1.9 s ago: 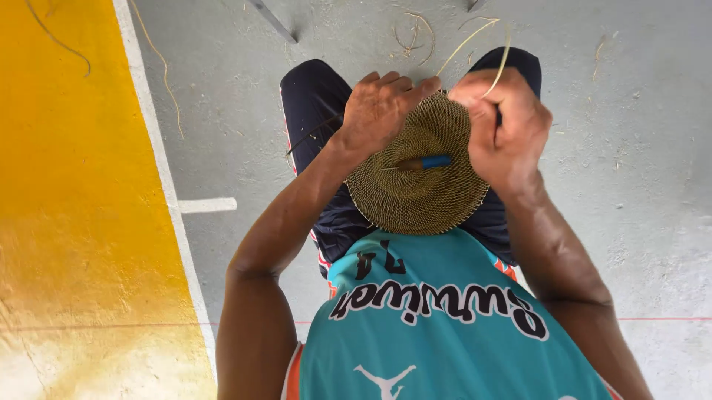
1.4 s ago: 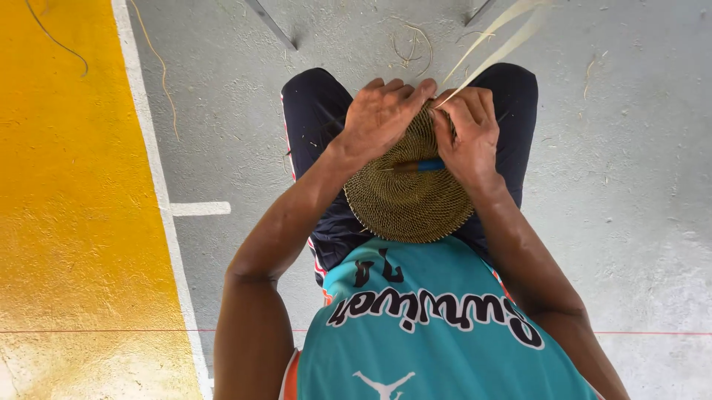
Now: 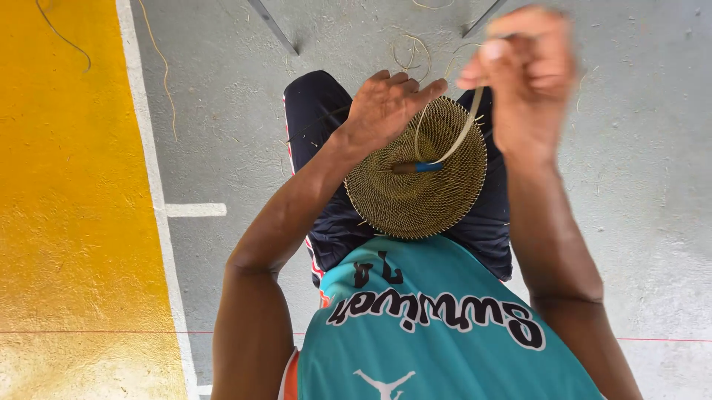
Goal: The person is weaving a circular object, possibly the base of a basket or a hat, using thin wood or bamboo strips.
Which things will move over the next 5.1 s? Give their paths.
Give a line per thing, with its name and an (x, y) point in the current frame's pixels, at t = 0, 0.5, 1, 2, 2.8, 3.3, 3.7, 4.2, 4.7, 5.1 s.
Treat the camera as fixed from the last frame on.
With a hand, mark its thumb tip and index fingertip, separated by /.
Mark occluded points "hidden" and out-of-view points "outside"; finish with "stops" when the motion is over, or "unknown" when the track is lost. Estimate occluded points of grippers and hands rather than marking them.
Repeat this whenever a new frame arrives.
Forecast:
thin pale bamboo strip: (474, 111) (478, 111) (481, 110) (488, 66) (475, 66) (466, 40) (513, 73) (510, 26) (500, 105) (532, 39)
left hand: (414, 96)/(439, 81) (418, 97)/(434, 75) (416, 99)/(428, 80) (419, 99)/(428, 88) (418, 102)/(428, 92) (416, 99)/(432, 86) (416, 95)/(428, 83) (419, 99)/(430, 89) (416, 95)/(414, 86) (419, 99)/(416, 91)
right hand: (497, 50)/(505, 35) (448, 76)/(453, 72) (450, 80)/(455, 76) (447, 101)/(454, 91) (447, 85)/(451, 84) (440, 105)/(444, 98) (475, 108)/(481, 99) (455, 106)/(444, 98) (421, 117)/(430, 103) (425, 119)/(432, 107)

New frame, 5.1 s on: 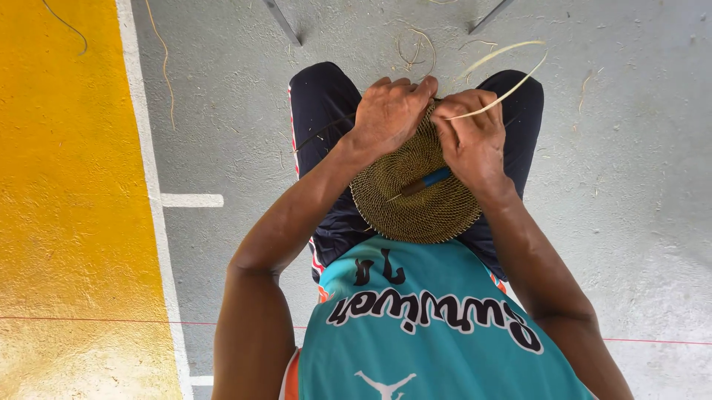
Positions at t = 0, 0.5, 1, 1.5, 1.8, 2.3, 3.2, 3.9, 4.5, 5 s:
thin pale bamboo strip: (543, 47) (508, 13) (449, 11) (481, 94) (485, 87) (493, 99) (482, 96) (484, 64) (470, 57) (504, 48)
left hand: (426, 102)/(423, 94) (420, 102)/(438, 83) (418, 101)/(432, 82) (426, 99)/(447, 81) (429, 103)/(446, 87) (424, 99)/(439, 83) (437, 103)/(439, 92) (436, 107)/(441, 97) (430, 106)/(447, 92) (436, 103)/(448, 89)
right hand: (431, 123)/(439, 112) (448, 70)/(450, 71) (433, 110)/(435, 99) (492, 54)/(490, 44) (461, 74)/(463, 66) (463, 82)/(466, 77) (459, 86)/(456, 87) (460, 91)/(462, 89) (441, 122)/(444, 114) (438, 127)/(438, 111)

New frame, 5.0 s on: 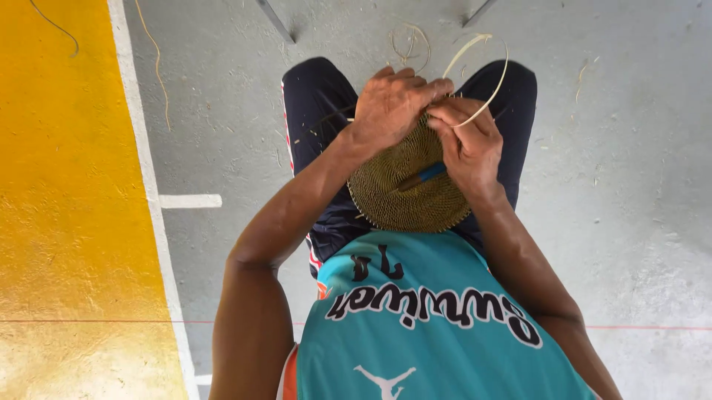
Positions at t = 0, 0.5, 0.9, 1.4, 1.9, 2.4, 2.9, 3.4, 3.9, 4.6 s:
thin pale bamboo strip: (502, 44) (520, 23) (500, 18) (481, 14) (448, 14) (472, 102) (496, 105) (487, 110) (499, 81) (481, 68)
left hand: (434, 100)/(445, 87) (427, 101)/(441, 92) (423, 101)/(435, 90) (419, 94)/(441, 79) (424, 96)/(438, 81) (429, 101)/(448, 90) stops
right hand: (436, 124)/(436, 108) (482, 94)/(476, 85) (439, 107)/(444, 103) (445, 69)/(447, 69) (436, 110)/(434, 102) (478, 59)/(476, 47) (461, 86)/(470, 81) (456, 94)/(461, 90) (457, 103)/(464, 97) (449, 121)/(446, 110)

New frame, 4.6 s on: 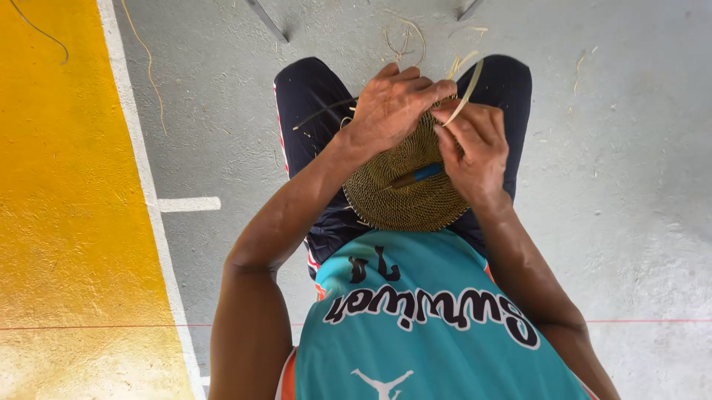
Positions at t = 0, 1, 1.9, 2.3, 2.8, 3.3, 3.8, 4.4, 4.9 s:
thin pale bamboo strip: (479, 61) (515, 29) (532, 104) (524, 107) (553, 29) (519, 19) (480, 10) (517, 130) (494, 91)
left hand: (428, 99)/(448, 85) (426, 94)/(441, 81) (415, 113)/(401, 94) (420, 107)/(417, 90) (419, 99)/(431, 87) (429, 90)/(459, 71) (438, 97)/(457, 91) (441, 95)/(462, 87) (434, 96)/(463, 73)
right hand: (447, 116)/(443, 106) (471, 98)/(476, 85) (449, 110)/(464, 112) (448, 109)/(465, 110) (446, 102)/(452, 101) (460, 64)/(467, 67) (464, 97)/(474, 92) (567, 111)/(564, 109) (472, 81)/(470, 74)

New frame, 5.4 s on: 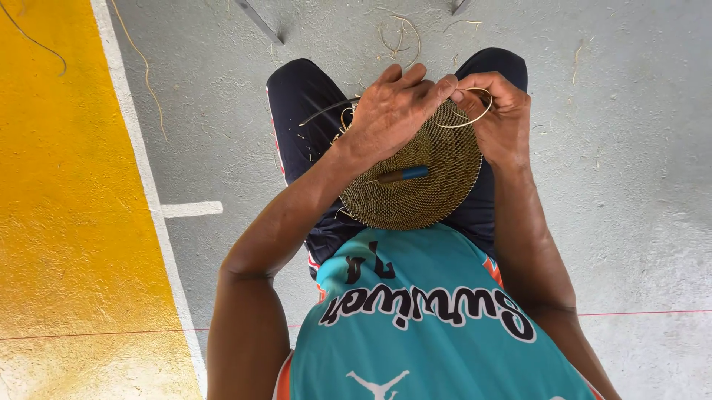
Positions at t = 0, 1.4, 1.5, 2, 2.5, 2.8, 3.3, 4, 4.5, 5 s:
thin pale bamboo strip: (491, 102) (454, 53) (447, 46) (486, 38) (503, 19) (511, 8) (459, 6) (477, 134) (451, 80) (472, 79)
left hand: (426, 98)/(451, 71) (420, 95)/(438, 80) (421, 92)/(437, 77) (420, 92)/(440, 73) (414, 92)/(432, 72) (416, 91)/(426, 73) (420, 89)/(437, 77) (411, 88)/(429, 74) (417, 96)/(437, 76) (408, 91)/(429, 68)
right hand: (454, 90)/(459, 85) (449, 98)/(451, 93) (436, 107)/(441, 96) (451, 101)/(462, 87) (446, 100)/(456, 89) (444, 84)/(444, 83) (447, 60)/(448, 59) (486, 126)/(479, 122) (444, 57)/(442, 48) (440, 69)/(443, 64)

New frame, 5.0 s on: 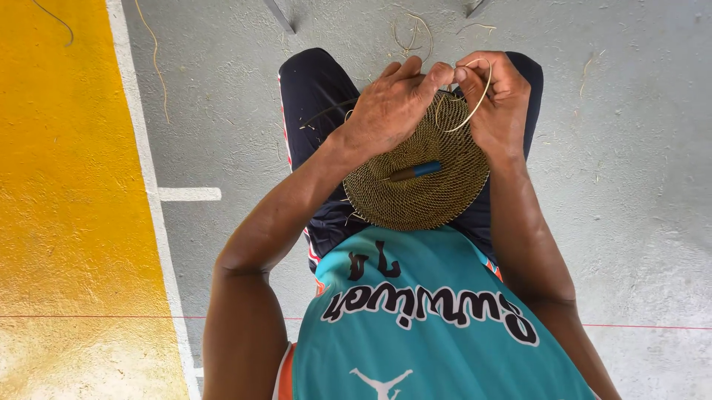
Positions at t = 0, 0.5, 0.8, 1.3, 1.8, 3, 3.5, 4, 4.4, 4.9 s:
thin pale bamboo strip: (488, 82) (490, 81) (491, 80) (495, 62) (498, 62) (491, 72) (493, 69) (475, 77) (495, 66) (485, 51)
left hand: (423, 90)/(447, 68) (430, 92)/(437, 75) (429, 94)/(438, 78) (431, 94)/(432, 78) (432, 95)/(426, 85) (433, 98)/(434, 87) (435, 101)/(432, 88) (430, 93)/(433, 85) (424, 96)/(441, 82) (432, 95)/(450, 81)
right hand: (457, 70)/(461, 66) (458, 74)/(461, 70) (457, 75)/(459, 71) (450, 81)/(449, 85) (450, 86)/(450, 88) (450, 88)/(451, 92) (450, 91)/(450, 93) (491, 94)/(494, 88) (458, 82)/(468, 80) (439, 118)/(443, 107)

